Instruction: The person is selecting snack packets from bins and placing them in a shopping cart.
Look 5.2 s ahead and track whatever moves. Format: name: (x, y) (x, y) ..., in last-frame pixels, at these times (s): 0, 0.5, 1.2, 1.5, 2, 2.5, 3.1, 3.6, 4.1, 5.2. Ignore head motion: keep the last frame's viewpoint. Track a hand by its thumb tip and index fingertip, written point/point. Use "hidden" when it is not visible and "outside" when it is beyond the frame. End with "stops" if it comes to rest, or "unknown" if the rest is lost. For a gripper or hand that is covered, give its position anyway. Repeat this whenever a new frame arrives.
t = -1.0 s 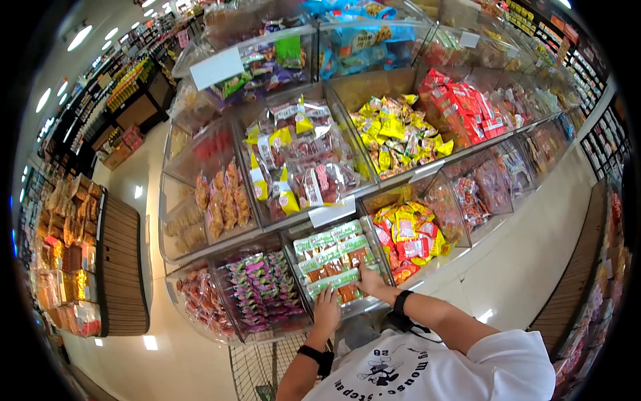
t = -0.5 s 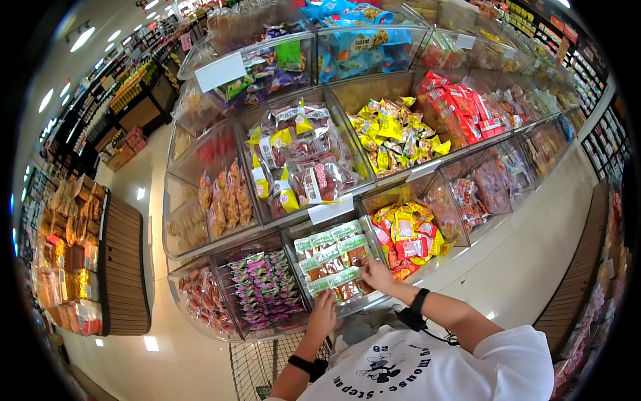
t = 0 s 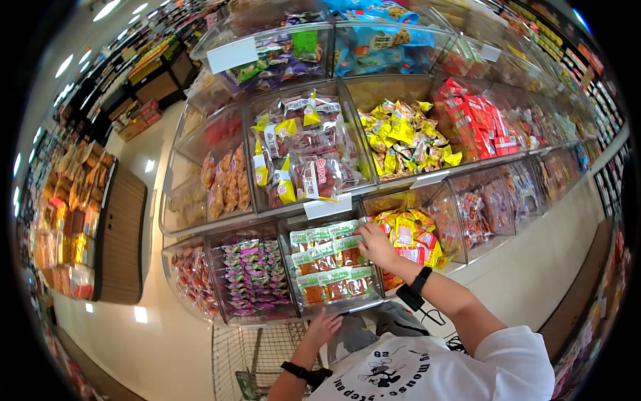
clear plastic bin of green-and-white snack packets: (332, 265) (332, 265) (329, 261) (329, 262) (328, 263) (329, 262) (334, 286) (334, 287) (337, 290) (355, 350)
left hand: (324, 311)/(334, 313) (325, 308)/(331, 309) (324, 309)/(327, 313) (322, 307)/(327, 310) (308, 310)/(311, 314) (307, 312)/(309, 317) (313, 339)/(316, 341) (314, 341)/(319, 341) (316, 344)/(323, 344) (351, 384)/(353, 384)
right hand: (361, 241)/(360, 233) (359, 224)/(354, 215) (368, 306)/(365, 302) (375, 306)/(371, 303) (373, 304)/(367, 299) (375, 305)/(369, 300) (380, 333)/(378, 330) (349, 308)/(348, 298) (365, 240)/(365, 224) (393, 313)/(387, 306)

